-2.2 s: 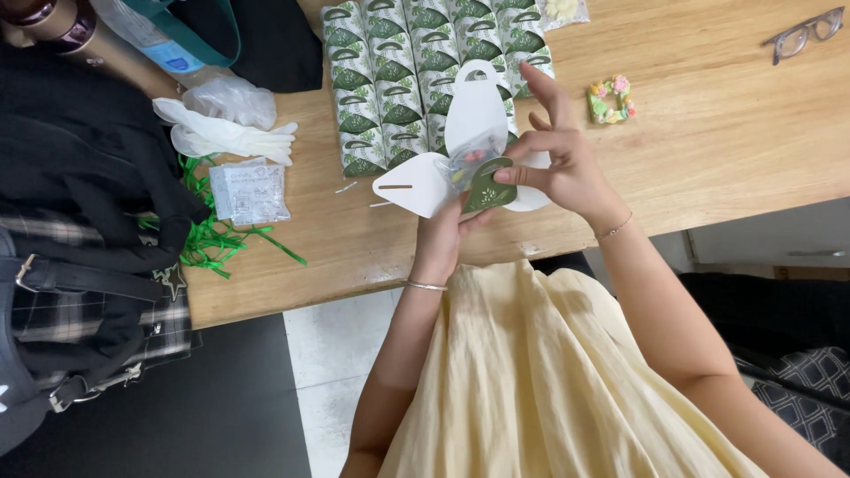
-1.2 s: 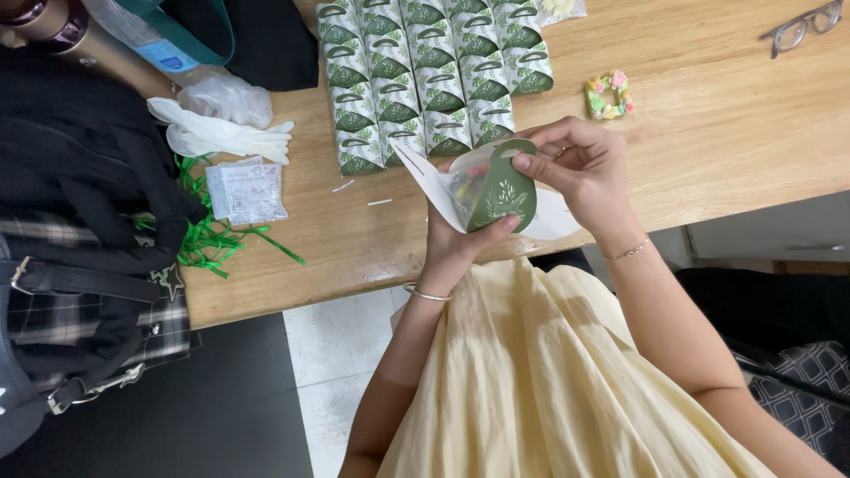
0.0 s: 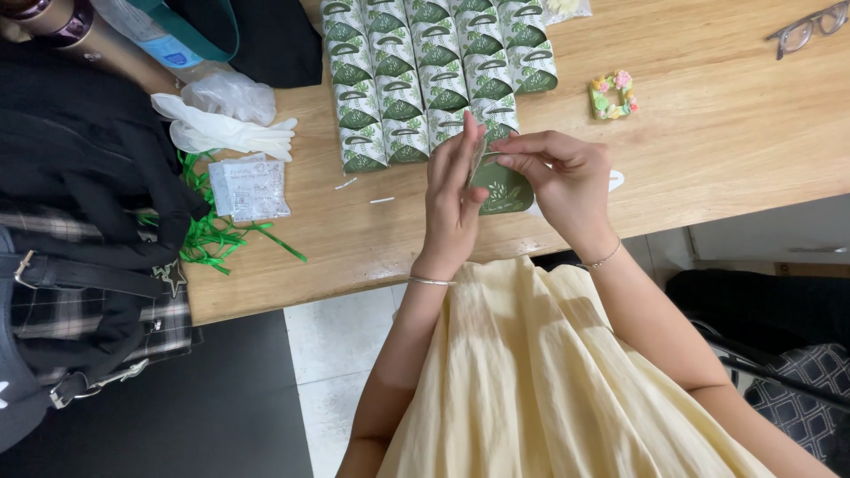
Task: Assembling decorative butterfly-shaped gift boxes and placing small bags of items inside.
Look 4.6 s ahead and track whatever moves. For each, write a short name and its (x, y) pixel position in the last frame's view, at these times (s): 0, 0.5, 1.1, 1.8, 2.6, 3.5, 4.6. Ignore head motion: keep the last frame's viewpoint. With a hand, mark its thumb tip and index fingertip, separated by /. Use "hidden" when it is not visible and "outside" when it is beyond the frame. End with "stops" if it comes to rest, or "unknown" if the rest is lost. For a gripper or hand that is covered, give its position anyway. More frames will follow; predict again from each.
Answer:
green and white butterfly gift box: (501, 181) (501, 186) (511, 185) (510, 180) (521, 191) (524, 189) (500, 187)
left hand: (485, 187)/(464, 112) (484, 162)/(480, 122) (504, 171)/(497, 127) (494, 177)/(490, 163) (492, 170)/(493, 156) (492, 170)/(498, 153) (515, 217)/(488, 142)
right hand: (508, 156)/(507, 145) (509, 159)/(512, 150) (520, 158)/(526, 154) (512, 164)/(529, 163) (518, 165)/(532, 159) (518, 155)/(515, 153) (505, 154)/(502, 144)

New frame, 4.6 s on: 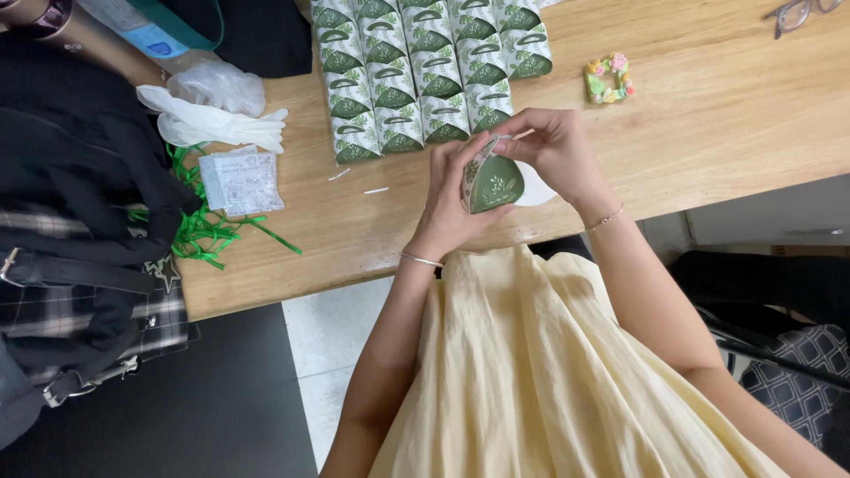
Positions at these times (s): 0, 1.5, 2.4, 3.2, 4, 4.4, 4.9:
green and white butterfly gift box: (495, 178) (506, 175) (512, 158) (506, 173) (471, 164) (479, 163) (486, 163)
left hand: (511, 208)/(482, 132) (479, 154)/(492, 127) (510, 165)/(500, 151) (480, 166)/(476, 144) (459, 170)/(458, 148) (472, 165)/(467, 145) (480, 163)/(473, 145)
right hand: (499, 144)/(497, 134) (505, 140)/(512, 134) (527, 154)/(540, 145) (503, 153)/(510, 144) (471, 157)/(469, 150) (482, 156)/(476, 146) (489, 155)/(493, 147)

